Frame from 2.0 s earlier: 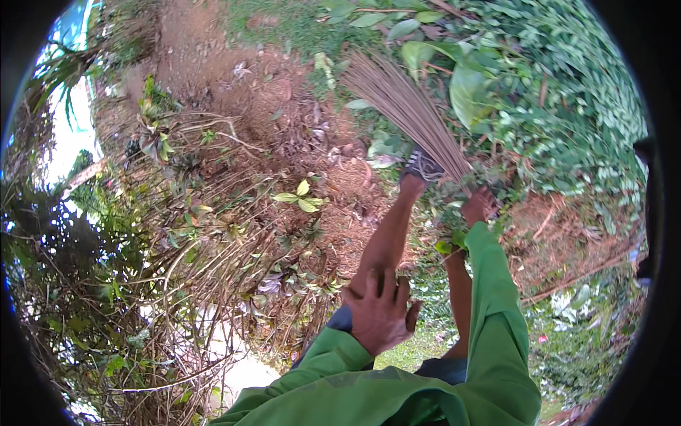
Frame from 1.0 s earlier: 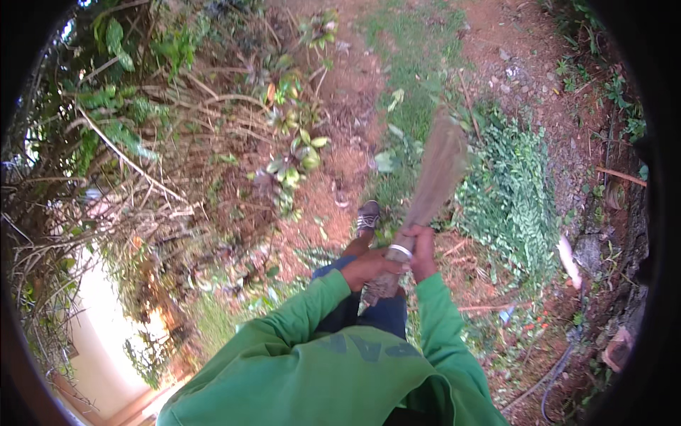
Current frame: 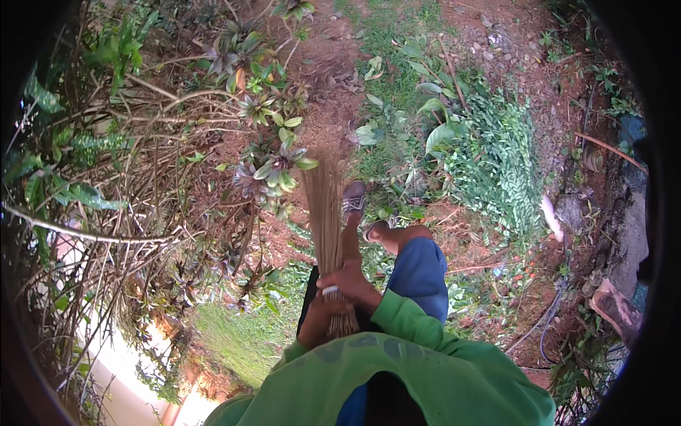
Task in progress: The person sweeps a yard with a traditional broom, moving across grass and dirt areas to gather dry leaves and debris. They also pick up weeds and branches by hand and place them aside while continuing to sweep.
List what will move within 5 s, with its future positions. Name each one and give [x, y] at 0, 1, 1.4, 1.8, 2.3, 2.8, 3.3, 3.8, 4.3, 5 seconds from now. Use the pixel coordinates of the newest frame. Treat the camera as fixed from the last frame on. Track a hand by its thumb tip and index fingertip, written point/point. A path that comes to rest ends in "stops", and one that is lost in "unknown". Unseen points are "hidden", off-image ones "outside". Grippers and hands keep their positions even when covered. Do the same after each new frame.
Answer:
stick broom: [329, 245] [360, 109] [391, 100] [380, 82] [328, 112] [355, 81] [362, 39] [349, 7] [362, 37] [390, 18]
left hand: [345, 302]/[345, 286] [376, 164]/[378, 158] [368, 136]/[374, 141] [353, 123]/[359, 128] [329, 141]/[331, 140] [395, 112]/[389, 118] [414, 45]/[411, 49] outside/[382, 2] [407, 21]/[410, 27] [429, 8]/[426, 15]
right hand: [323, 281]/[326, 262] [346, 150]/[347, 150] [355, 134]/[355, 132] [352, 106]/[351, 103] [308, 162]/[307, 157] [356, 108]/[362, 118] [382, 64]/[381, 69] [359, 32]/[361, 37] [374, 80]/[373, 85] [401, 44]/[399, 49]

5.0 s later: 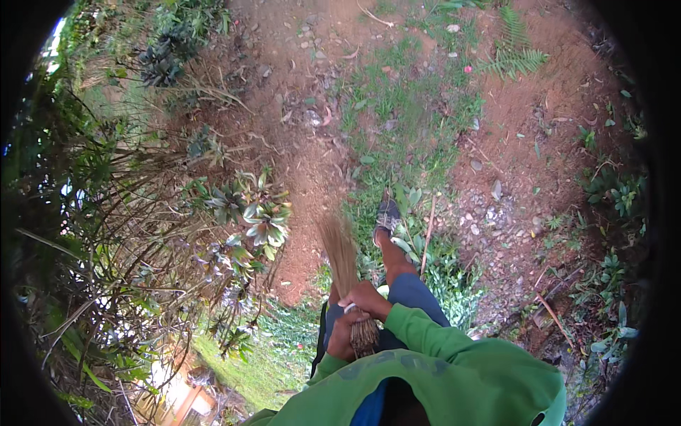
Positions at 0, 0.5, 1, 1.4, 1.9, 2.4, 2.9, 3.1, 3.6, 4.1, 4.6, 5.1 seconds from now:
stick broom: [345, 272] [319, 192] [305, 147] [300, 112] [294, 51] [347, 53] [292, 21] [318, 33] [265, 24] [222, 7] [247, 3] outside
left hand: [363, 310]/[364, 301] [335, 241]/[341, 240] [300, 164]/[305, 163] [318, 153]/[325, 151] [295, 51]/[305, 53] [337, 48]/[346, 49] [311, 10]/[320, 16] [318, 25]/[324, 28] [281, 15]/[287, 19] [226, 2]/[232, 2] [236, 6]/[241, 7] outside
right hand: [340, 302]/[341, 297] [317, 222]/[322, 222] [298, 158]/[299, 166] [305, 166]/[305, 155] [298, 80]/[299, 83] [356, 72]/[357, 76] [306, 35]/[304, 35] [321, 52]/[323, 55] [278, 41]/[286, 42] [230, 27]/[234, 29] [242, 18]/[247, 20] [246, 5]/[251, 10]

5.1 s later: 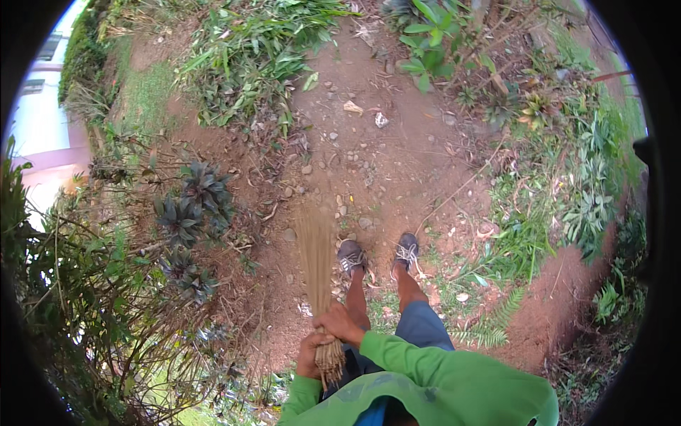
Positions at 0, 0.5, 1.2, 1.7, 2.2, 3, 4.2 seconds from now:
stick broom: [319, 288] [270, 183] [281, 110] [312, 136] [270, 79] [249, 84] [165, 52]
left hand: [326, 337]/[333, 336] [279, 224]/[285, 218] [297, 126]/[302, 127] [323, 127]/[325, 126] [286, 122]/[292, 117] [271, 74]/[273, 81] [161, 58]/[169, 77]
right hand: [315, 323]/[316, 315] [276, 218]/[279, 210] [293, 135]/[289, 135] [329, 156]/[324, 158] [268, 113]/[277, 104] [263, 96]/[272, 103] [170, 67]/[170, 78]

